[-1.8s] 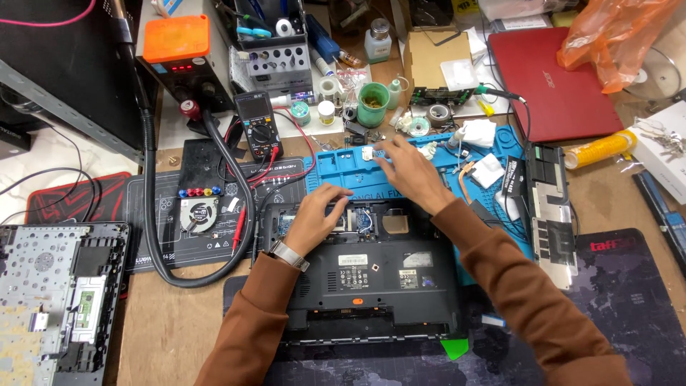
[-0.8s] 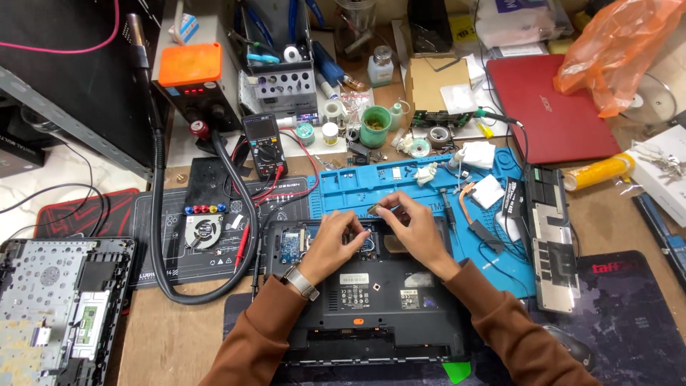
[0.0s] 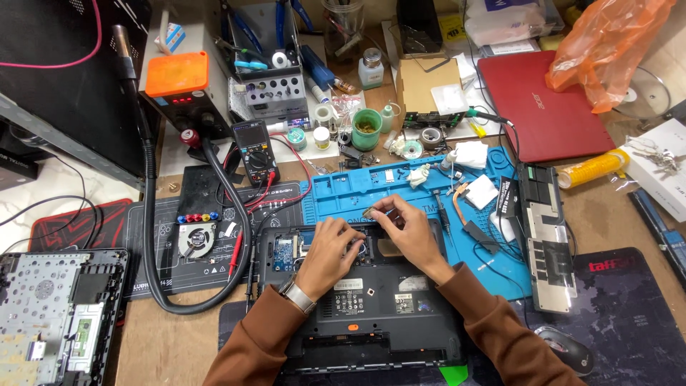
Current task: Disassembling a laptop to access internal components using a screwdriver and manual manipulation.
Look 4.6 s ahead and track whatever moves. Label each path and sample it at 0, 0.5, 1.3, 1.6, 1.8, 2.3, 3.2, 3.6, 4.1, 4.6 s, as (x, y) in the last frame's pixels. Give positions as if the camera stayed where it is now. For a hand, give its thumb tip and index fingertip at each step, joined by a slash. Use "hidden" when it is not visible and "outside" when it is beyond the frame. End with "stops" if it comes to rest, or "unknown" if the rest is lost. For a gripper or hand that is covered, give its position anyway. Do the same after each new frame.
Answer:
small wireless card: (369, 213) (368, 213) (366, 215) (366, 215) (366, 216) (366, 215) (360, 243) stops
left hand: (360, 241)/(362, 240) (361, 241)/(363, 236) (360, 243)/(363, 236) (361, 244)/(363, 235) (362, 241)/(363, 235) (360, 239)/(360, 237) (357, 275)/(361, 267) (355, 274)/(362, 260) (341, 256)/(346, 241) (342, 258)/(351, 244)
right hand: (371, 214)/(372, 210) (370, 214)/(371, 210) (368, 215)/(367, 210) (367, 215)/(368, 210) (368, 216)/(367, 210) (368, 216)/(367, 210) (363, 241)/(360, 236) (360, 240)/(356, 236) stops

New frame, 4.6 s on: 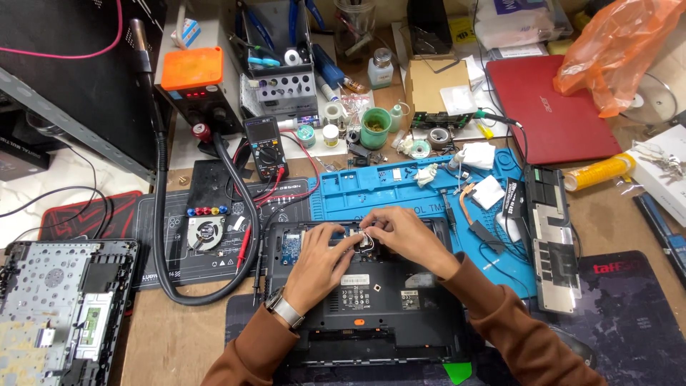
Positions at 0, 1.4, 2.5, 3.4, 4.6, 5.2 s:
left hand: (351, 252)/(361, 239) (349, 252)/(364, 239) (290, 253)/(279, 229) (282, 249)/(274, 229) (281, 240)/(272, 225) (330, 229)/(324, 217)
right hand: (369, 232)/(363, 230) (370, 238)/(368, 237) (425, 220)/(435, 213) (433, 224)/(437, 216) (427, 210)/(434, 205) (451, 202)/(449, 193)

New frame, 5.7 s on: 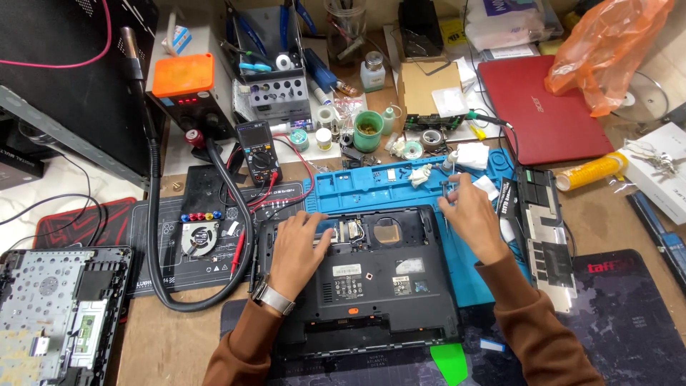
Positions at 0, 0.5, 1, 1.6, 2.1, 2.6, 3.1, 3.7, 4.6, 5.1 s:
black precision screwdriver: (446, 199) (397, 190) (390, 195) (399, 191) (410, 187) (416, 185) (410, 183) (431, 182) (386, 187) (385, 190)
tiny screw: hidden hidden hidden hidden hidden (332, 195) (346, 202) (346, 196) (353, 199) (352, 201)
left hand: (330, 230)/(326, 219) (326, 219)/(324, 210) (312, 188)/(314, 181) (316, 184)/(319, 177) (317, 183)/(320, 177) (336, 197)/(341, 193) (345, 202)/(353, 201) (342, 200)/(351, 198) (348, 203)/(358, 199) (349, 204)/(358, 199)
right hand: (441, 201)/(451, 181) (399, 190)/(394, 184) (390, 196)/(386, 190) (399, 192)/(396, 185) (411, 186)/(410, 180) (419, 183)/(418, 178) (416, 178)/(413, 175) (440, 182)/(435, 175) (392, 185)/(389, 179) (389, 187)/(388, 185)

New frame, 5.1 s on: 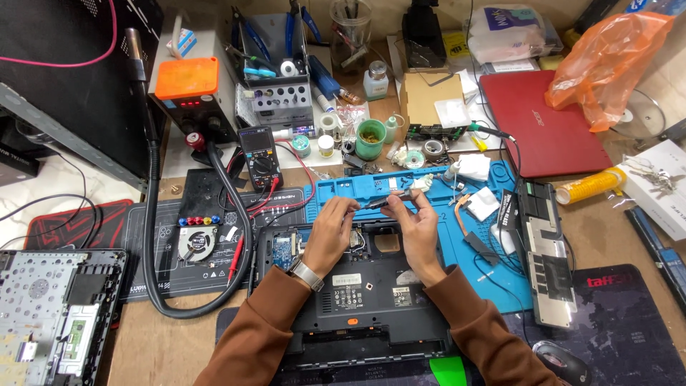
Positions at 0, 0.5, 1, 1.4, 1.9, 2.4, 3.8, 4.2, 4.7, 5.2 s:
black precision screwdriver: (388, 200) (392, 198) (388, 205) (389, 204) (391, 202) (396, 198) (365, 219) stops
left hand: (351, 213)/(360, 209) (352, 214)/(351, 200) (356, 213)/(355, 206) (352, 216)/(353, 209) (353, 222)/(352, 222) (357, 237)/(352, 222) (355, 239)/(354, 230) stops
right hand: (392, 197)/(391, 196) (400, 196)/(398, 190) (392, 206)/(386, 198) (392, 206)/(387, 199) (393, 205)/(394, 196) (400, 201)/(413, 181) (360, 222)/(365, 214) (362, 222)/(364, 213) stops

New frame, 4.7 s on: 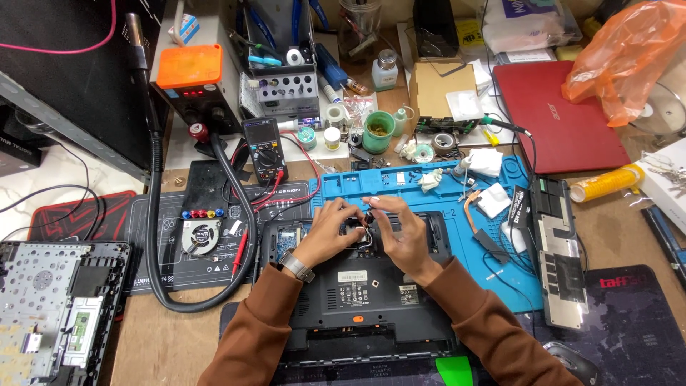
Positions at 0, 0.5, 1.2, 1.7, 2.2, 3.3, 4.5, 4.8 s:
black precision screwdriver: (368, 211) (368, 213) (370, 214) (369, 214) (364, 210) (438, 177) stops
left hand: (363, 234)/(362, 226) (362, 233)/(362, 225) (362, 233)/(362, 225) (362, 233)/(362, 226) (363, 233)/(359, 225) (389, 176)/(392, 169) (369, 181)/(373, 185) (370, 188)/(374, 193)
right hand: (372, 212)/(370, 204) (372, 214)/(369, 205) (374, 212)/(371, 207) (373, 213)/(371, 209) (362, 220)/(357, 197) (431, 185)/(438, 171) stops

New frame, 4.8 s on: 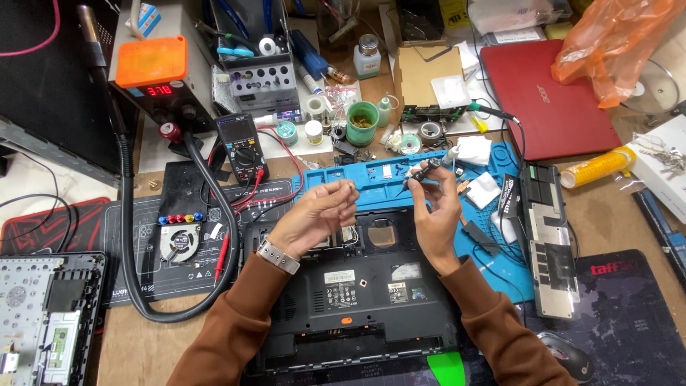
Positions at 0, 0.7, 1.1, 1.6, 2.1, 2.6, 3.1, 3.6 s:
left hand: (351, 187)/(356, 192) (286, 161)/(294, 163) (309, 179)/(309, 176) (312, 180)/(314, 170) (310, 181)/(313, 172) (313, 179)/(315, 171) (370, 174)/(373, 168) (379, 168)/(380, 163)

